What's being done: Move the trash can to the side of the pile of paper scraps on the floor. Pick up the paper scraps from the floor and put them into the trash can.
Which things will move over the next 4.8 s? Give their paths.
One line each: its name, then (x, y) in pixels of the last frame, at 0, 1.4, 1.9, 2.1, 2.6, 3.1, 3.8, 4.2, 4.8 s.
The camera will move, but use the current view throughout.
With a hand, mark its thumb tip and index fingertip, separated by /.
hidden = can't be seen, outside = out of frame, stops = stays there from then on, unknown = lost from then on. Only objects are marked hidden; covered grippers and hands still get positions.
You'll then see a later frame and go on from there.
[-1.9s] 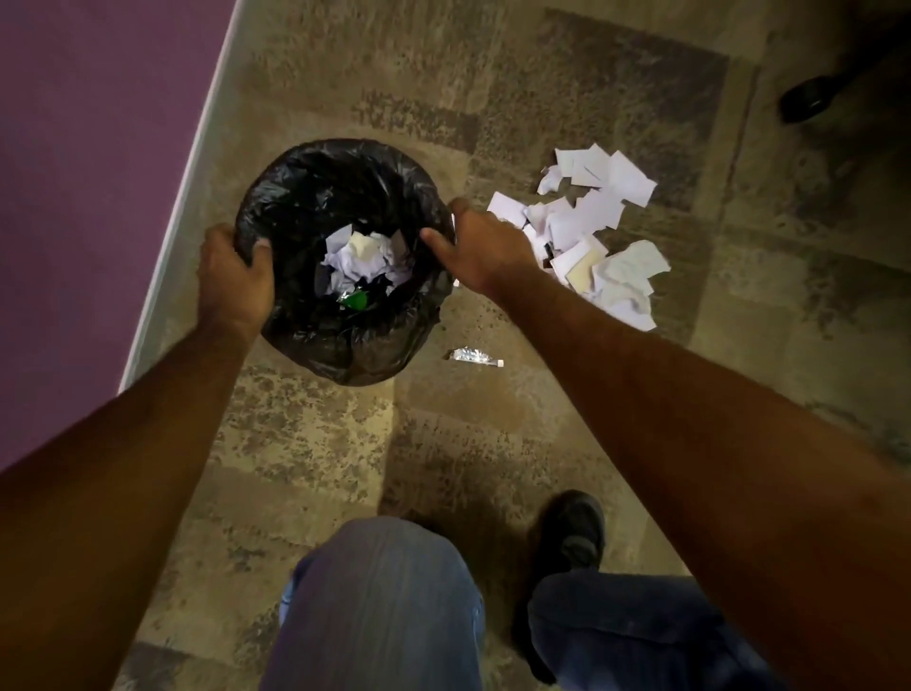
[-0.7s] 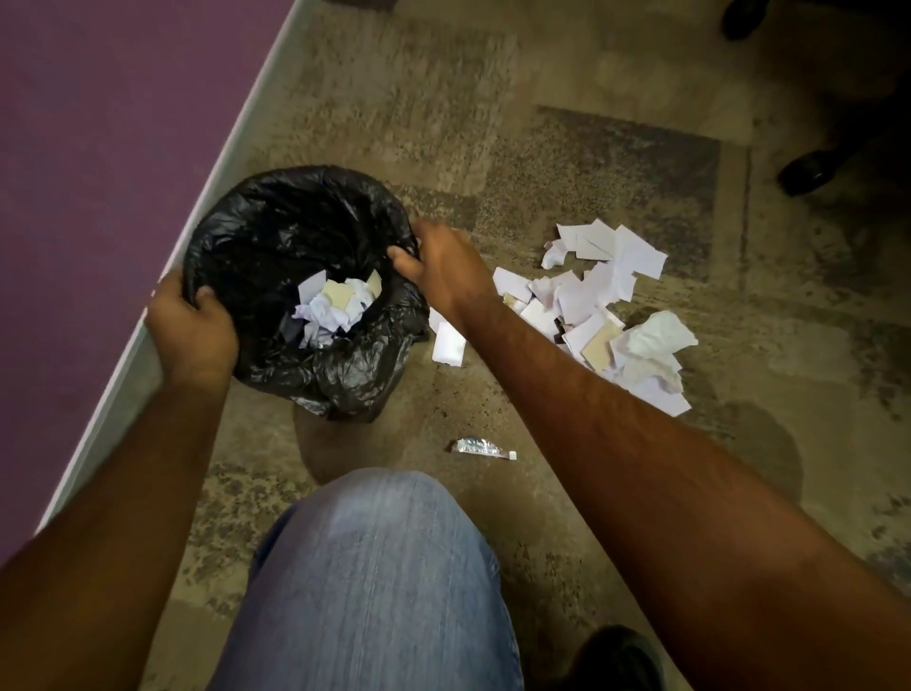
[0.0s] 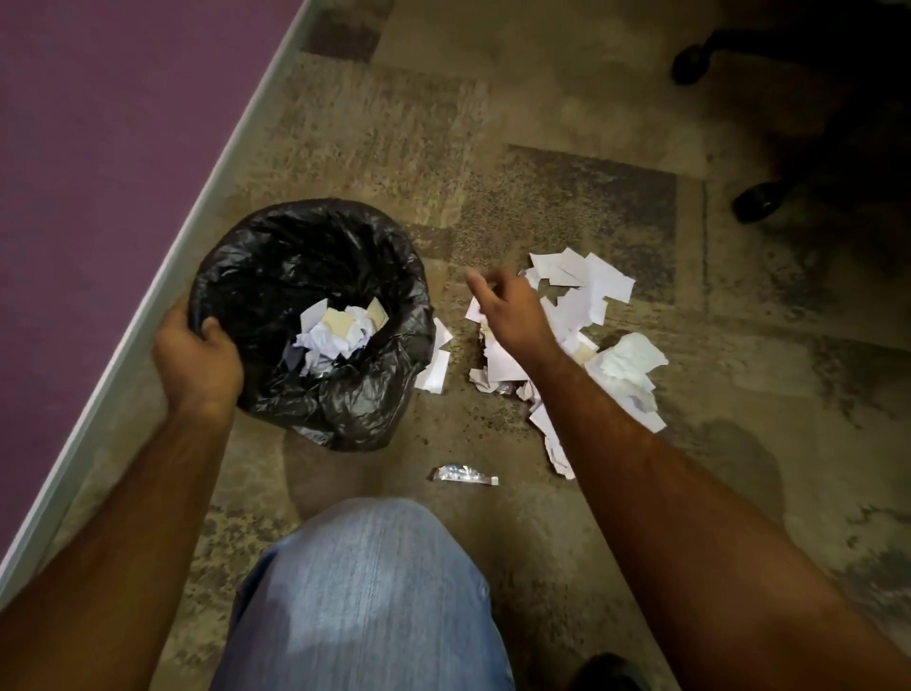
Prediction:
large crumpled white paper bunch: (629, 362) (579, 329) (337, 258) (322, 289) (349, 316) stops
tan and white paper scraps: (581, 350) (581, 350) (581, 350) (581, 350) (581, 350) (581, 350) (535, 387) (531, 370) (332, 259)
right hand: (469, 275)/(473, 295) (564, 339)/(565, 339) (310, 304)/(323, 217) (362, 279)/(359, 221) (460, 468)/(464, 424) (495, 421)/(491, 418) (528, 439)/(516, 392) (533, 382)/(529, 361) (316, 287)/(326, 247)

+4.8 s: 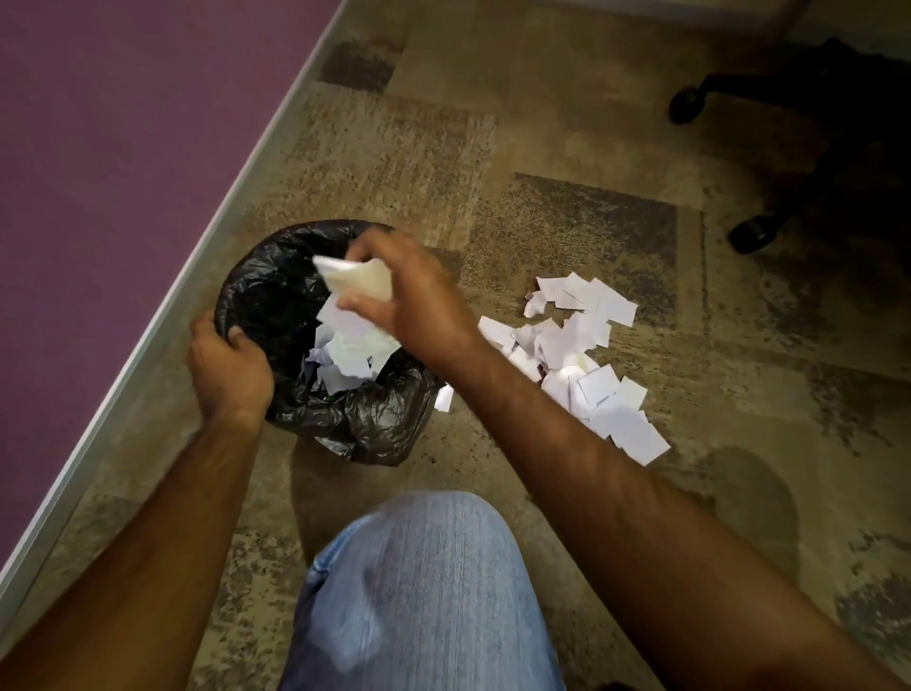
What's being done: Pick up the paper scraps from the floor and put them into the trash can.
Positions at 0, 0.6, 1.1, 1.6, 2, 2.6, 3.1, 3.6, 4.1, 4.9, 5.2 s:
tan and white paper scraps: (356, 278) (342, 344) (342, 344) (342, 344) (342, 344) (342, 344) hidden hidden hidden hidden hidden
white paper scraps: hidden (547, 401) (547, 401) (543, 402) (542, 406) (365, 285) (348, 360) (348, 360) (348, 360) (348, 360) hidden
cream and lilac paper scraps: hidden hidden hidden hidden hidden hidden (553, 392) (553, 392) (526, 385) (449, 242) (346, 353)
right hand: (343, 304)/(355, 266) (478, 284)/(482, 266) (508, 423)/(536, 368) (513, 446)/(498, 429) (546, 388)/(534, 383) (382, 266)/(387, 237) (527, 337)/(550, 328) (535, 407)/(570, 346) (528, 407)/(522, 381) (442, 252)/(464, 234) (365, 301)/(362, 272)

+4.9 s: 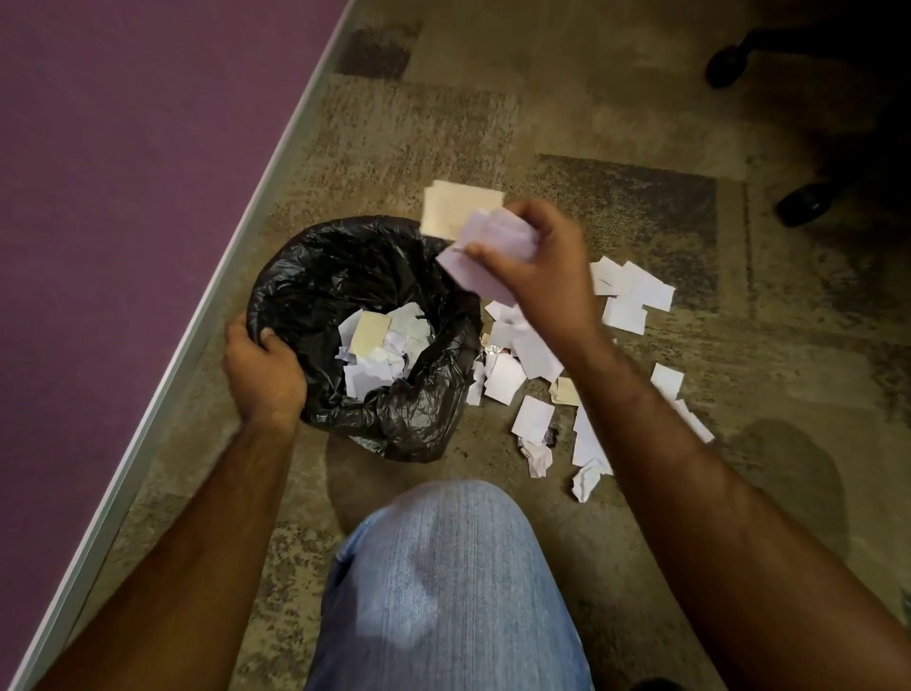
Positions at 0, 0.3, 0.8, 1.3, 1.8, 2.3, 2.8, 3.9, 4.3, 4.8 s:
cream and lilac paper scraps: (477, 238) (375, 359) stops
paper scraps with shiny foil: (501, 372) (501, 372) (501, 372) (487, 365) (493, 384) (534, 261) (372, 304) (366, 334) stops
right hand: (468, 247)/(492, 227) (392, 301)/(388, 271) (516, 334)/(531, 310) (484, 418)/(472, 358) (513, 402)/(500, 392) (521, 270)/(518, 251) (377, 336)/(367, 320) (476, 415)/(476, 359) (459, 366)/(476, 339) (466, 400)/(475, 410)

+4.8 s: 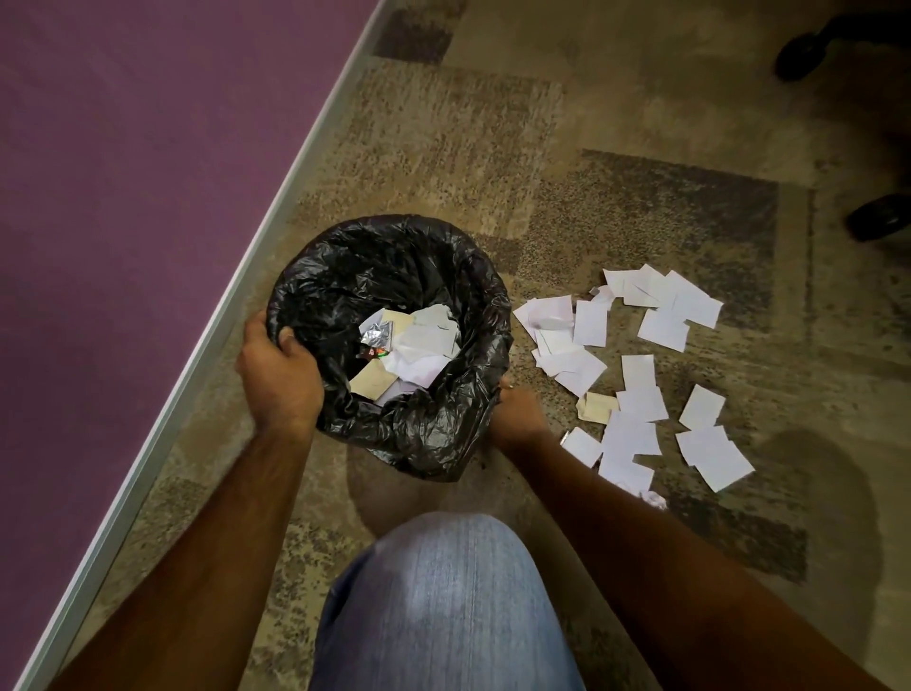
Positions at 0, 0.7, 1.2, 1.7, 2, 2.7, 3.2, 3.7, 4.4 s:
small white paper scraps: (505, 383) (539, 351) (408, 294) (417, 352) (417, 352) (417, 352) (417, 352) (417, 352) hidden
crumpled pinkish paper scraps: (581, 446) (581, 446) (581, 446) (581, 446) (581, 446) (570, 488) (589, 451) (473, 294) (414, 348)
right hand: (488, 410)/(497, 421) (534, 353)/(529, 349) (386, 324)/(396, 286) (546, 313)/(558, 306) (575, 502)/(558, 421) (585, 492)/(557, 459) (604, 443)/(605, 441) (503, 289)/(499, 286) (544, 295)/(551, 276)

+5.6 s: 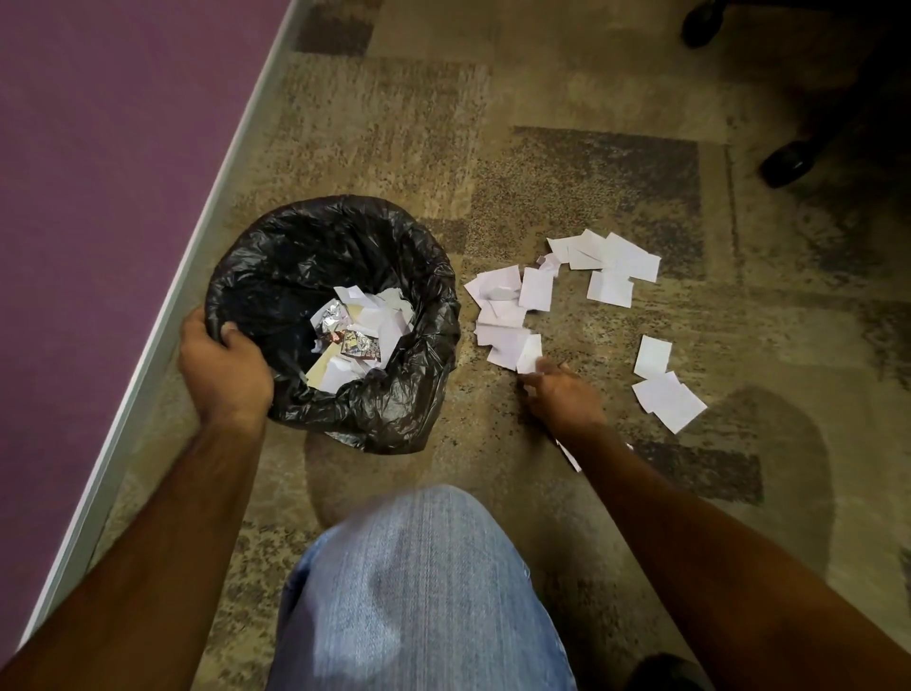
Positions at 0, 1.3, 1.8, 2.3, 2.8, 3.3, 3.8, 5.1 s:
yellow and white paper scraps: (538, 369) (319, 366) stops
flat pale lilac paper scraps: (669, 400) (669, 400) (669, 400) (605, 419) (572, 427) (543, 434) (474, 243) (336, 328)
right hand: (530, 395)/(524, 380) (368, 265)/(370, 226) (569, 351)/(615, 323) (566, 431)/(617, 367) (558, 455)/(548, 404) (546, 442)/(533, 439) (479, 286)/(464, 259) (588, 461)/(596, 446)

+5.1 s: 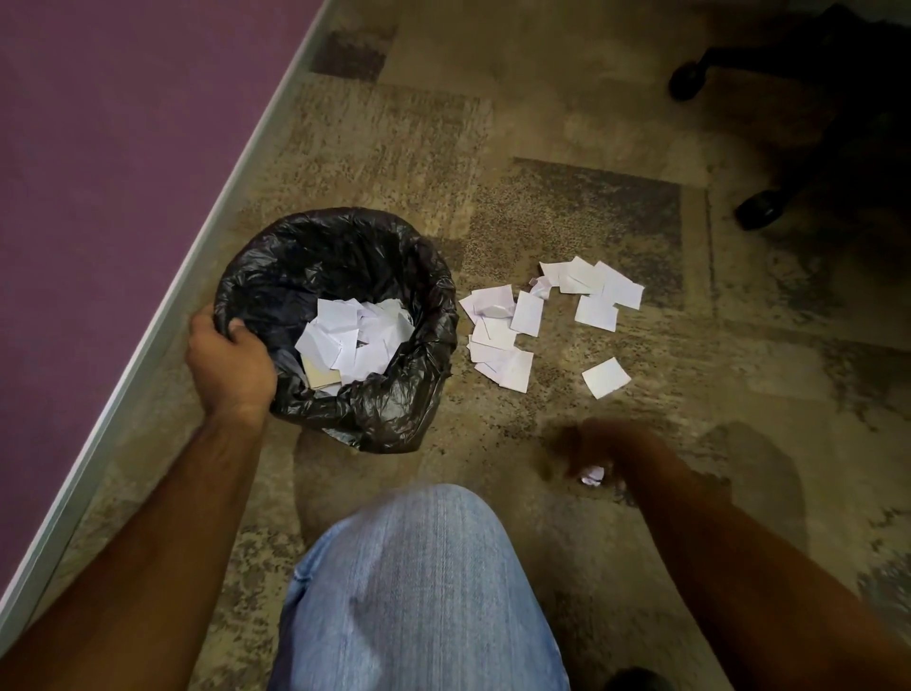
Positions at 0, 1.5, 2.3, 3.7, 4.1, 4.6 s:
white square paper scrap: (605, 378) (605, 378) (586, 371) (362, 343) stops
overlapping white paper scraps: (498, 335) (498, 335) (498, 335) (498, 335) (486, 311) (491, 313)
right hand: (571, 473)/(578, 460) (575, 346)/(592, 337) (574, 398)/(565, 385) (497, 315)/(504, 293) (474, 345)/(487, 288) (482, 377)/(466, 306)

